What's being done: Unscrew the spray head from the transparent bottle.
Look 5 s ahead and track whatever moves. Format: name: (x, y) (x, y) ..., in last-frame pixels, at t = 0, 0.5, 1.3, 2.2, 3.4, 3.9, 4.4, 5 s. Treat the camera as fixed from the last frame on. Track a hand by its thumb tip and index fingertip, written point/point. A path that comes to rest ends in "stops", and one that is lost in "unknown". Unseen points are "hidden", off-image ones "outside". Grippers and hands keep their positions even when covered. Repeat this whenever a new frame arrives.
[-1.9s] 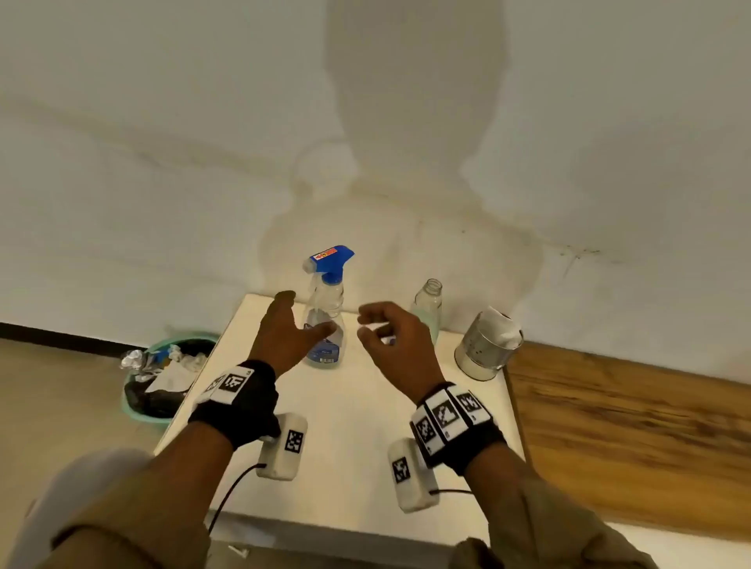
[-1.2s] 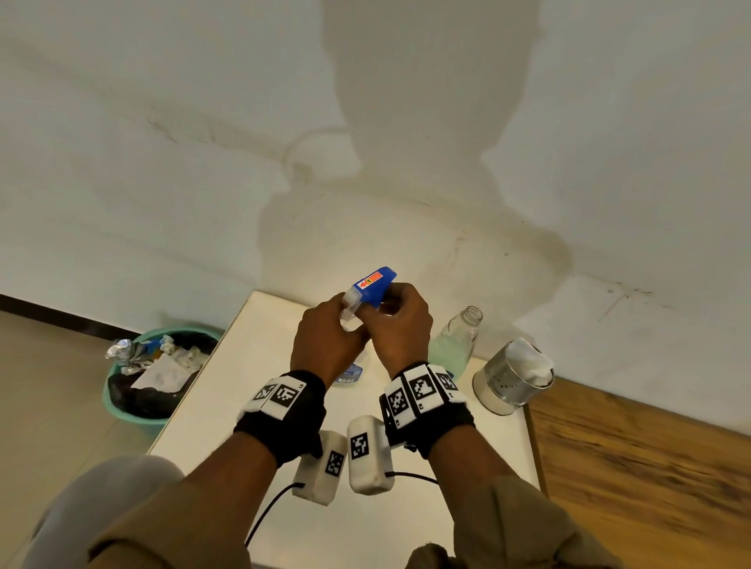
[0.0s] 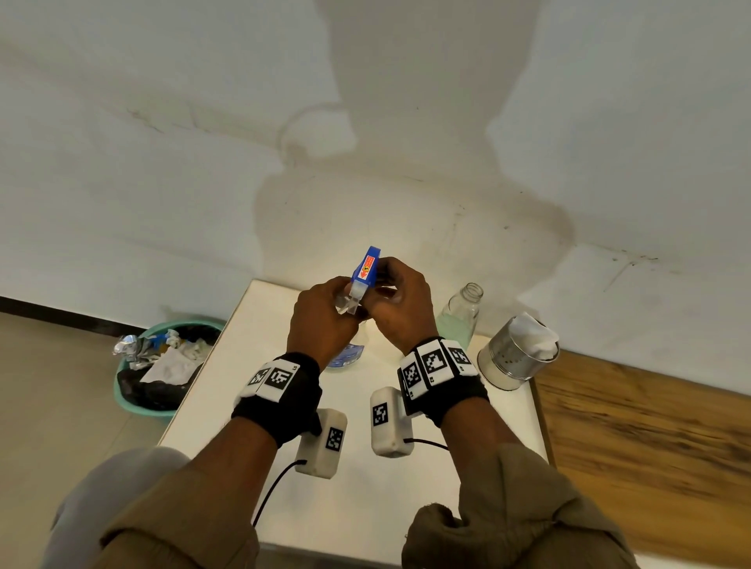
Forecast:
left hand: (372, 304)/(356, 279) (376, 310)/(360, 282) (372, 311)/(358, 285) (385, 312)/(360, 303) (389, 316)/(367, 303) (366, 327)/(354, 317) (379, 307)/(364, 312) (385, 311)/(369, 303)
right hand: (357, 287)/(368, 269) (360, 290)/(366, 271) (355, 291)/(356, 272) (347, 285)/(377, 283) (352, 293)/(378, 267) (370, 299)/(359, 260) (379, 297)/(395, 298) (390, 295)/(380, 286)

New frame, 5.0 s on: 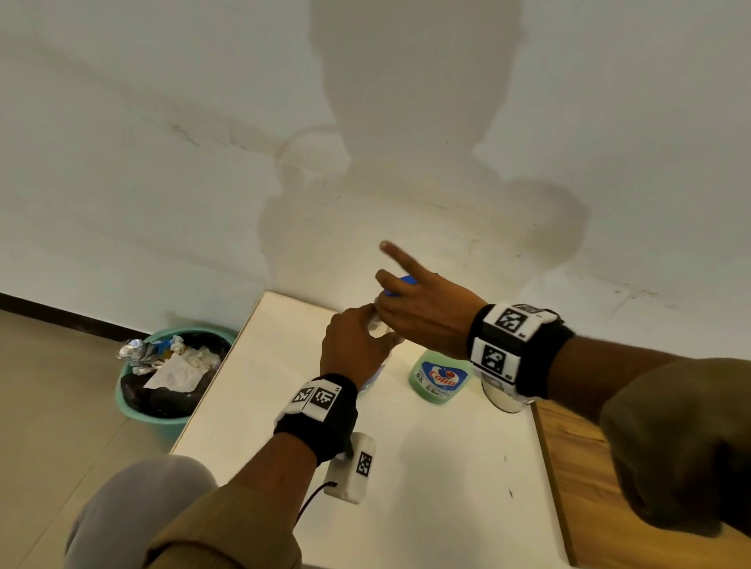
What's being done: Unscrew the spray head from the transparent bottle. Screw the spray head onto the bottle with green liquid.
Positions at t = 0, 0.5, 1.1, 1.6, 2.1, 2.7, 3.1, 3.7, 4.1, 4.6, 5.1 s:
blue spray head: (404, 285) (420, 289) (406, 287) (407, 292) (402, 288) (400, 289) (423, 254) (549, 164) outside (738, 205) (650, 229)
left hand: (406, 330)/(389, 321) (409, 333)/(389, 311) (401, 332)/(383, 308) (406, 333)/(394, 310) (406, 330)/(391, 309) (404, 329)/(385, 313) (407, 330)/(384, 308) (438, 330)/(384, 261) (503, 335)/(479, 280) (492, 353)/(458, 304) (494, 351)/(465, 308)
right hand: (414, 315)/(403, 306) (414, 291)/(436, 300) (400, 310)/(413, 293) (394, 308)/(414, 290) (392, 311)/(409, 291) (394, 306)/(406, 285) (416, 274)/(428, 255) (523, 198)/(524, 186) (704, 178)/(705, 183) (696, 228)/(688, 229) (620, 257)/(619, 244)

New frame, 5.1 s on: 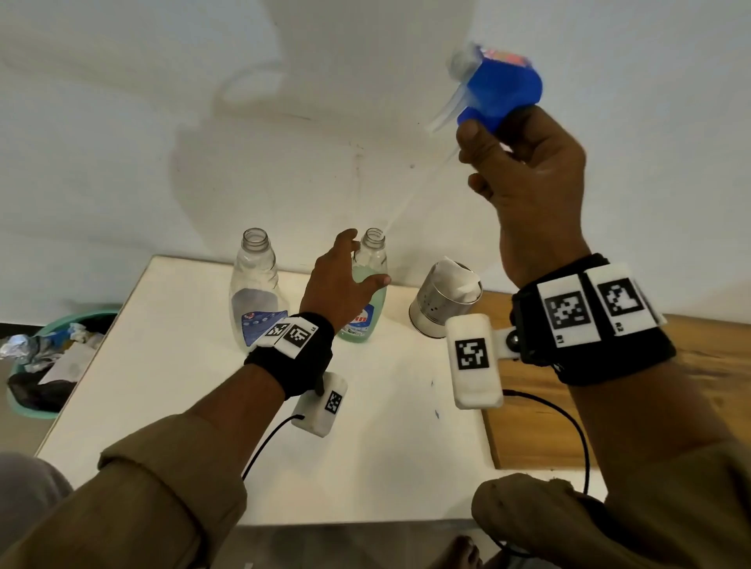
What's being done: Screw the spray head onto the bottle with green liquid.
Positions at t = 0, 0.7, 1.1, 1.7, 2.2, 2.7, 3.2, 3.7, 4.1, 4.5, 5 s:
blue spray head: (498, 87) (383, 225) (371, 246) (367, 257) (369, 252) (371, 254) (372, 256) (374, 261) (367, 262) stops
bottle with green liquid: (367, 289) (368, 296) (363, 323) (362, 321) (362, 324) stops
left hand: (389, 276)/(357, 235) (388, 274)/(367, 246) (388, 301)/(367, 277) (378, 310)/(358, 271) (376, 308)/(355, 270) (371, 308)/(353, 271) (368, 306)/(355, 272) (375, 305)/(350, 271) stops
right hand: (465, 129)/(475, 118) (377, 243)/(388, 222) (366, 271)/(381, 248) (350, 278)/(372, 258) (360, 278)/(371, 256) (358, 282)/(371, 262) (347, 282)/(386, 268) (364, 289)/(370, 269) (363, 282)/(358, 257) (360, 286)/(365, 260) (356, 280)/(370, 256)

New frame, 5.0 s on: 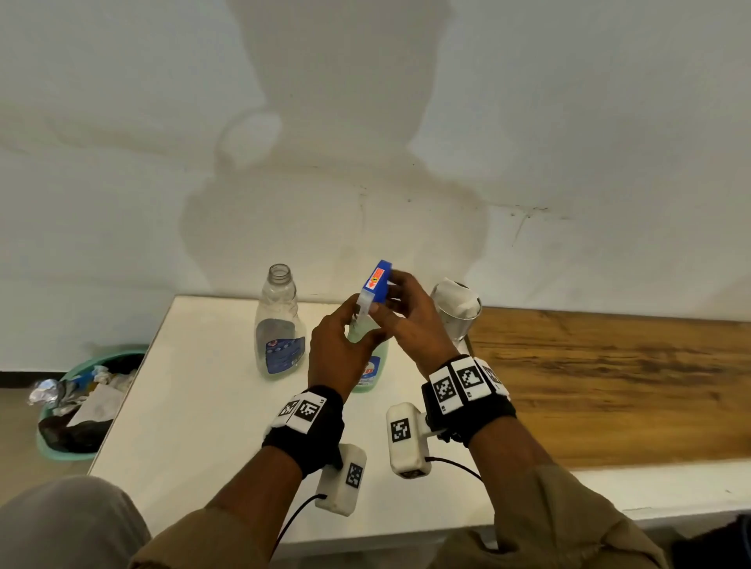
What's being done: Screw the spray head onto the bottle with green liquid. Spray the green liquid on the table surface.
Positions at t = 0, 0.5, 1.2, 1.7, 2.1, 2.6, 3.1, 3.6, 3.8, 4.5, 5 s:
blue spray head: (375, 283) (371, 285) (380, 283) (384, 287) (431, 322) (466, 362) (449, 426) (435, 432) (435, 432) (432, 436) (431, 440)
bottle with green liquid: (368, 347) (370, 347) (372, 354) (382, 354) (406, 400) (466, 484) (468, 551) (464, 550) (467, 551) (463, 551) (468, 556)
left hand: (387, 323)/(362, 296) (375, 326)/(367, 301) (378, 330)/(382, 307) (389, 333)/(381, 315) (410, 370)/(408, 345) (366, 359)/(366, 349) (346, 345)/(347, 349) stops
right hand: (369, 303)/(379, 281) (368, 302)/(377, 286) (374, 299)/(374, 285) (373, 303)/(381, 290) (400, 321)/(406, 305) (435, 354)/(439, 371) (424, 427)/(431, 444) (409, 438)/(421, 451) (410, 439)/(426, 451) (408, 446)/(420, 447) (405, 457)/(421, 446)

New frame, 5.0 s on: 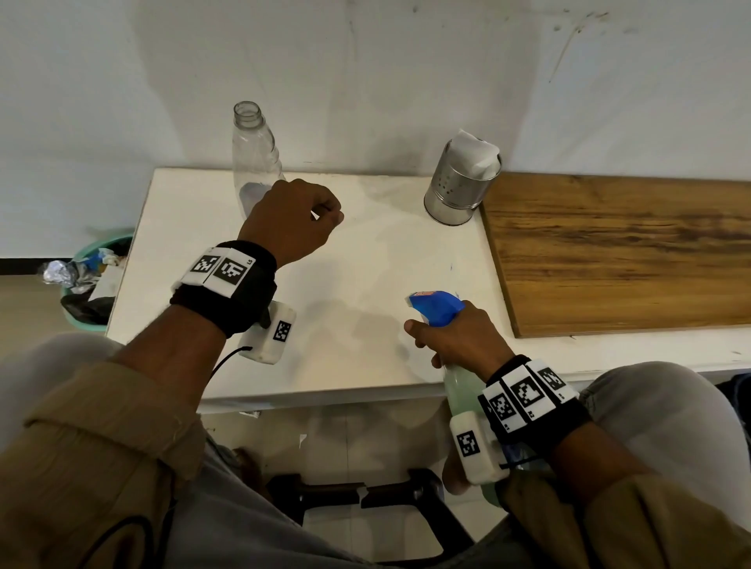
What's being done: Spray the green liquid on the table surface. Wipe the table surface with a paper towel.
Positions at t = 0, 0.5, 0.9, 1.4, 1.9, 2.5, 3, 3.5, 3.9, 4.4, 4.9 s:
blue spray head: (435, 306) (441, 304) (476, 237) (429, 63) (414, 57) stops
bottle with green liquid: (465, 402) (470, 401) (476, 355) (392, 176) (386, 161) stops
white paper towel: (473, 155) (473, 155) (473, 155) (473, 155) (473, 155) (473, 155) (468, 151) (476, 141) (482, 135) (397, 183) (387, 218)
left hand: (340, 210)/(337, 214) (342, 212)/(340, 215) (343, 216)/(341, 217) (341, 227)/(339, 222) (344, 232)/(343, 226) (317, 235)/(352, 204) (331, 227)/(352, 217) (341, 232)/(359, 224) (345, 232)/(361, 223) (389, 192)/(395, 192) (376, 202)/(384, 201)
right hand: (407, 320)/(424, 312) (408, 317)/(427, 312) (430, 241)/(438, 251) (384, 65)/(397, 75) (369, 70)/(393, 74) (479, 147)/(480, 147) (469, 161)/(472, 157) (501, 125)/(489, 118) (518, 103)/(516, 94) (433, 198)/(435, 184) (404, 215)/(407, 202)

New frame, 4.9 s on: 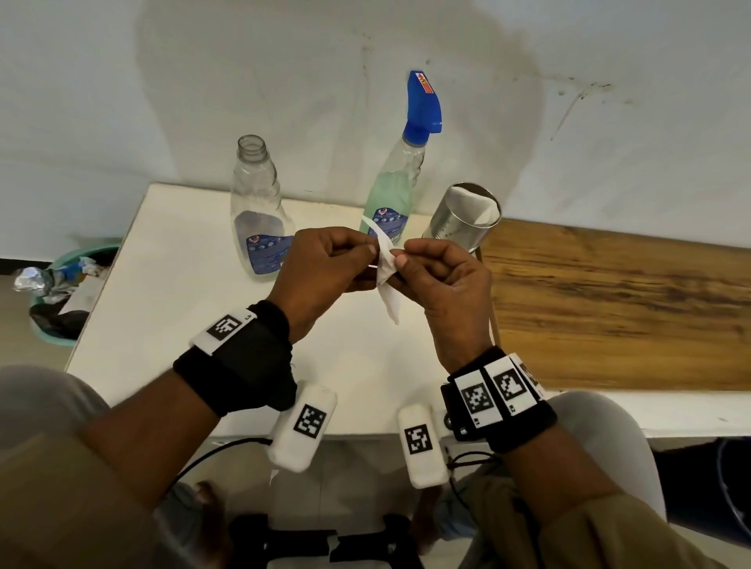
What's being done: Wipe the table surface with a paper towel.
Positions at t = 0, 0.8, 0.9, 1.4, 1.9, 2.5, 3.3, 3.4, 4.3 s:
white paper towel: (385, 264) (380, 298) (376, 304) (385, 308) (306, 336) (310, 335) (388, 326) (377, 316) (368, 337)
left hand: (375, 247)/(383, 246) (364, 271)/(373, 279) (357, 279)/(359, 290) (289, 405)/(293, 313) (283, 409)/(279, 310) (285, 407)/(284, 308) (270, 418)/(282, 308) (270, 418)/(281, 307) (270, 419)/(277, 296)
right hand: (402, 263)/(407, 249) (374, 316)/(377, 275) (388, 314)/(381, 280) (383, 328)/(394, 298) (303, 370)/(308, 330) (319, 356)/(316, 321) (397, 341)/(397, 313) (382, 332)/(382, 306) (382, 365)/(380, 330)

